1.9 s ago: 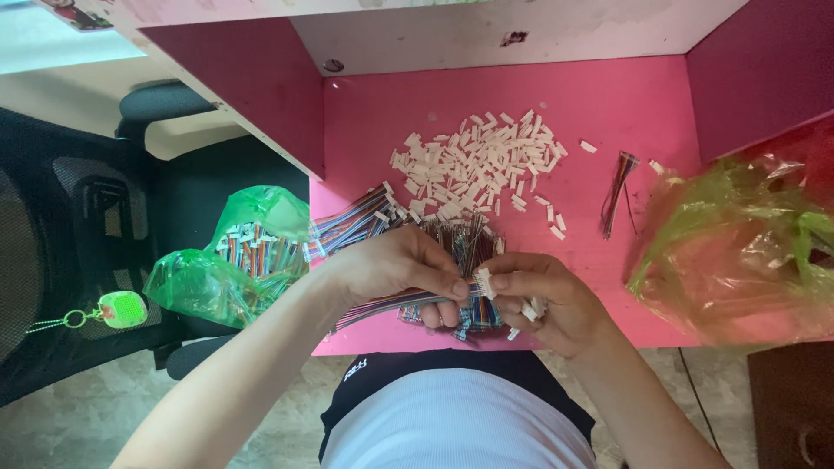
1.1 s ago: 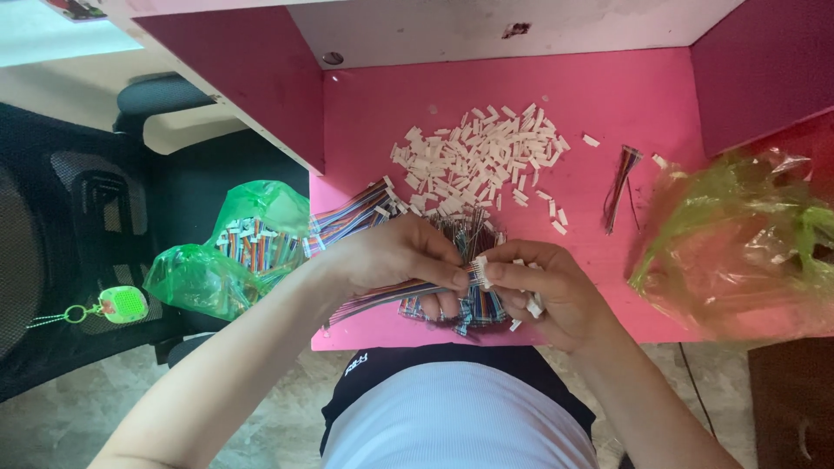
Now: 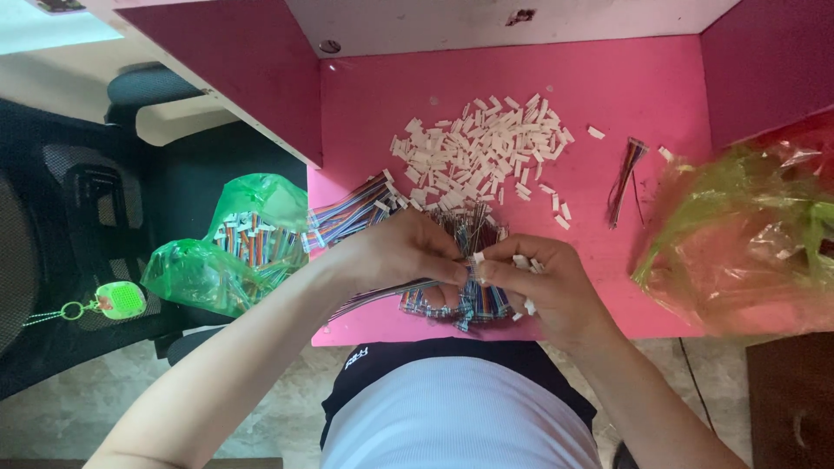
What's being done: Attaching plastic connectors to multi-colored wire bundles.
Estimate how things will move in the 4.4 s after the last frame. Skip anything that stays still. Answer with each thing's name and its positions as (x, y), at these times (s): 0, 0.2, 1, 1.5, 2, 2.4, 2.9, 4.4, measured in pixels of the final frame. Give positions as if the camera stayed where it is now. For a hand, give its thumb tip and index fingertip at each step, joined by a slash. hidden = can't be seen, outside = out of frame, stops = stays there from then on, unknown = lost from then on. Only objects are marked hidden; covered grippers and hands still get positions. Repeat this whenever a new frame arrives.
multi-colored wire bundle: (397, 288) (400, 286) (399, 291) (410, 286) (405, 289) (402, 309) (400, 328) (409, 278)
handful of white plastic connectors: (526, 287) (527, 285) (523, 287) (530, 295) (528, 298) (529, 300) (527, 305) (521, 280)
left hand: (464, 278)/(456, 290) (465, 279)/(457, 291) (468, 281)/(463, 296) (454, 250)/(456, 257) (458, 254)/(459, 259) (458, 266)/(456, 265) (453, 281)/(449, 285) (460, 261)/(450, 265)

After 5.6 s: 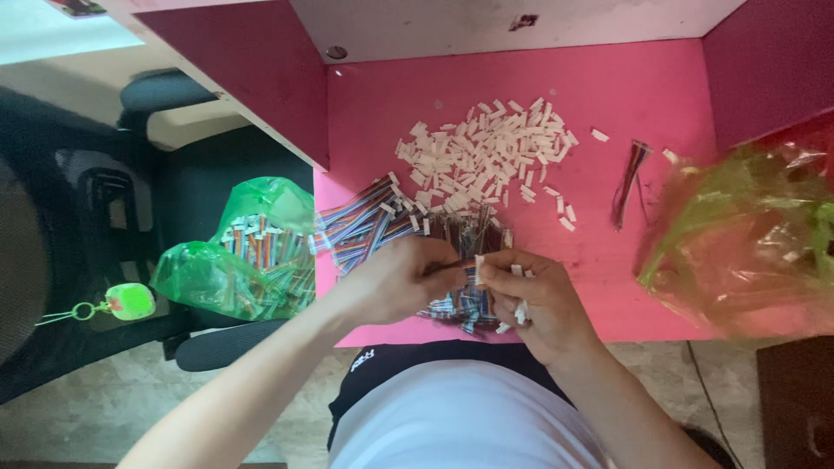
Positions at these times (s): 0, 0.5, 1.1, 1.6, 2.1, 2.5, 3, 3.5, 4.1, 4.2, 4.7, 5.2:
multi-colored wire bundle: (417, 279) (420, 281) (390, 244) (382, 242) (382, 242) (382, 242) (382, 242) hidden hidden hidden hidden hidden
multi-colored wire bundle: hidden hidden hidden hidden (461, 257) (452, 249) (458, 258) (439, 310) (436, 321) (435, 321) (436, 318) (440, 323)
handful of white plastic connectors: (521, 302) (523, 306) (544, 280) (522, 319) (512, 319) (516, 332) (513, 317) (535, 303) (529, 310) (529, 312) (525, 315) (520, 280)
left hand: (462, 279)/(446, 286) (464, 279)/(451, 287) (421, 210)/(408, 191) (456, 304)/(449, 294) (438, 287)/(452, 270) (462, 308)/(456, 273) (457, 250)/(471, 254) (480, 269)/(485, 276) (481, 276)/(487, 283) (482, 277)/(488, 284) (480, 272)/(487, 284) (479, 297)/(489, 302)
right hand: (490, 269)/(484, 266) (490, 270)/(484, 268) (545, 232)/(526, 257) (501, 266)/(483, 283) (484, 277)/(477, 295) (487, 290)/(477, 300) (475, 301)/(475, 312) (512, 245)/(486, 262) (499, 245)/(490, 276) (503, 244)/(505, 284) (495, 251)/(481, 273) (521, 252)/(499, 245)

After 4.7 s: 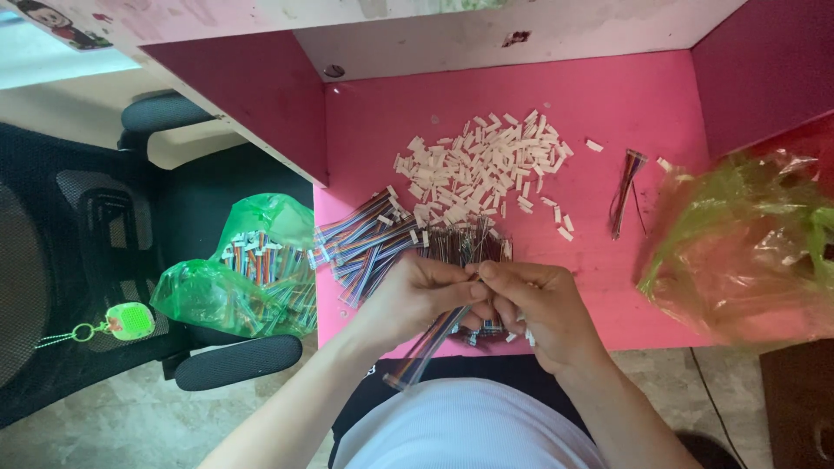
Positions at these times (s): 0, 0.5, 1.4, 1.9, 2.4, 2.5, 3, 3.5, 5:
multi-colored wire bundle: (435, 334) (440, 338) (428, 322) (420, 325) (403, 321) stops
handful of white plastic connectors: (524, 328) (517, 293) (522, 317) (530, 326) (536, 329) (536, 329) (537, 327) (533, 300) (525, 296)
left hand: (478, 287)/(485, 298) (478, 311)/(487, 316) (474, 294)/(484, 299) (474, 303)/(480, 312) (465, 311)/(464, 323) (464, 310)/(464, 323) (469, 311)/(466, 323) (472, 308)/(464, 321) (477, 307)/(470, 321)
right hand: (492, 266)/(479, 287) (518, 265)/(496, 258) (494, 281)/(472, 274) (498, 301)/(479, 283) (506, 305)/(490, 295) (504, 305)/(489, 296) (505, 301)/(487, 293) (498, 298)/(488, 292) (494, 298)/(487, 288)

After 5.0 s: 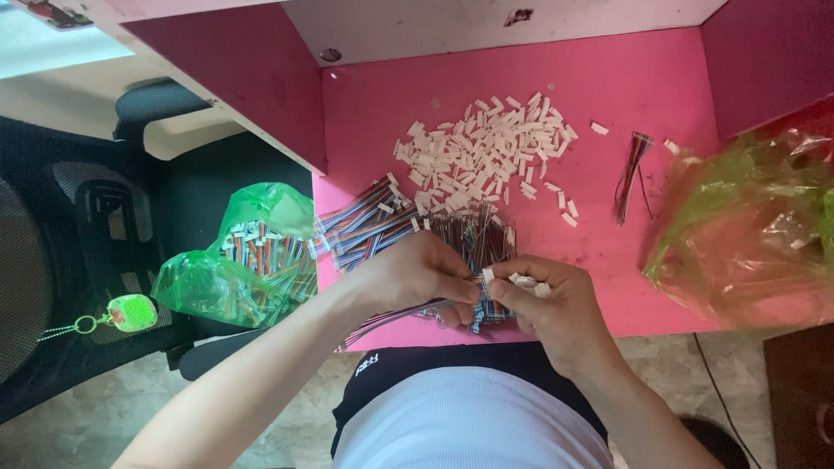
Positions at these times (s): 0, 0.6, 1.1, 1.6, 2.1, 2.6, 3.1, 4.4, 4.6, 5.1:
multi-colored wire bundle: (407, 310) (409, 313) (408, 325) (406, 321) (411, 318) (420, 283) (417, 285) (384, 245) stops
multi-colored wire bundle: hidden hidden hidden hidden hidden hidden hidden hidden (467, 262) (460, 241)
handful of white plastic connectors: (528, 284) (532, 289) (534, 292) (527, 285) (527, 281) (525, 275) (515, 287) (529, 318) (504, 330) (511, 305)
left hand: (478, 296)/(471, 310) (473, 286)/(471, 306) (472, 296)/(466, 309) (472, 296)/(455, 311) (475, 284)/(466, 286) (471, 275)/(458, 291) (468, 289)/(456, 308) (453, 312)/(453, 296) (469, 324)/(471, 308) (466, 276)/(478, 279)
right hand: (495, 287)/(489, 276) (502, 283)/(490, 272) (504, 288)/(491, 277) (494, 287)/(489, 275) (497, 280)/(490, 269) (493, 271)/(487, 262) (482, 289)/(477, 277) (510, 285)/(502, 297) (484, 294)/(479, 315) (474, 303)/(470, 317)

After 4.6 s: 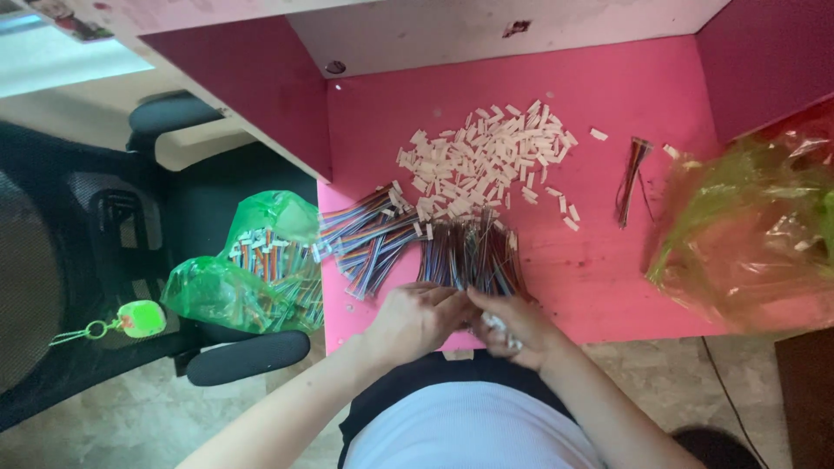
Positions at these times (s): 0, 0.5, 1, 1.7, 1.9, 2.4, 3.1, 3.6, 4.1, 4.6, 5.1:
multi-colored wire bundle: (463, 263) (455, 243) (440, 329) (432, 328) (427, 326) (433, 321) (428, 334) (422, 321) (399, 316) stops
handful of white plastic connectors: (502, 331) (507, 306) (528, 299) (525, 305) (528, 308) (524, 311) (517, 296) (513, 321) (526, 319) stops
left hand: (466, 325)/(468, 309) (461, 277)/(474, 280) (477, 283)/(484, 287) (481, 285)/(487, 292) (476, 272)/(486, 279) (476, 270)/(488, 277) (471, 304)/(482, 309) (466, 292)/(481, 289) (460, 305)/(456, 317) stops
right hand: (481, 295)/(476, 316) (470, 304)/(466, 318) (502, 255)/(482, 270) (492, 257)/(479, 263) (500, 252)/(485, 259) (507, 247)/(482, 262) (508, 268)/(483, 265) (489, 282)/(467, 278) (495, 292)/(478, 288) (499, 294)/(483, 289) (499, 291)/(483, 283)

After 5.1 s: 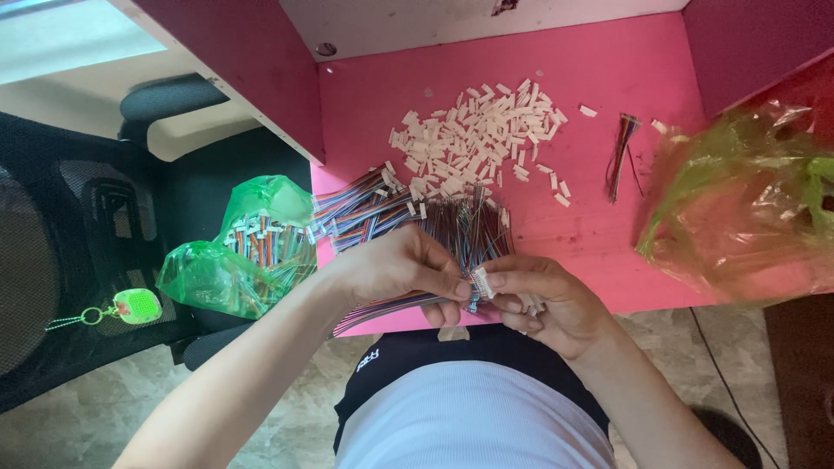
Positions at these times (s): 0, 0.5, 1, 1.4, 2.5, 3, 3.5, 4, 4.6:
multi-colored wire bundle: (401, 302) (399, 302) (408, 302) (417, 284) (386, 231) (386, 231) hidden hidden hidden
multi-colored wire bundle: hidden hidden hidden hidden hidden (457, 234) (449, 260) (444, 314) (439, 319)
white plastic connector: (483, 281) (478, 279) (478, 271) (475, 265) hidden hidden hidden hidden hidden
handful of white plastic connectors: (530, 304) (525, 277) (524, 277) (515, 273) (523, 279) (523, 278) (522, 277) (521, 276) (524, 285)
left hand: (465, 291)/(462, 303) (464, 287)/(464, 299) (461, 283)/(459, 299) (468, 278)/(459, 293) (421, 281)/(426, 275) (459, 287)/(468, 279) (449, 211)/(464, 212) (484, 276)/(490, 282) (483, 279)/(491, 287)
right hand: (501, 278)/(485, 271) (493, 278)/(481, 273) (484, 276)/(480, 270) (483, 272)/(479, 265) (512, 247)/(494, 256) (470, 289)/(475, 307) (468, 311)/(460, 322) (505, 236)/(503, 271) (508, 237)/(478, 257)

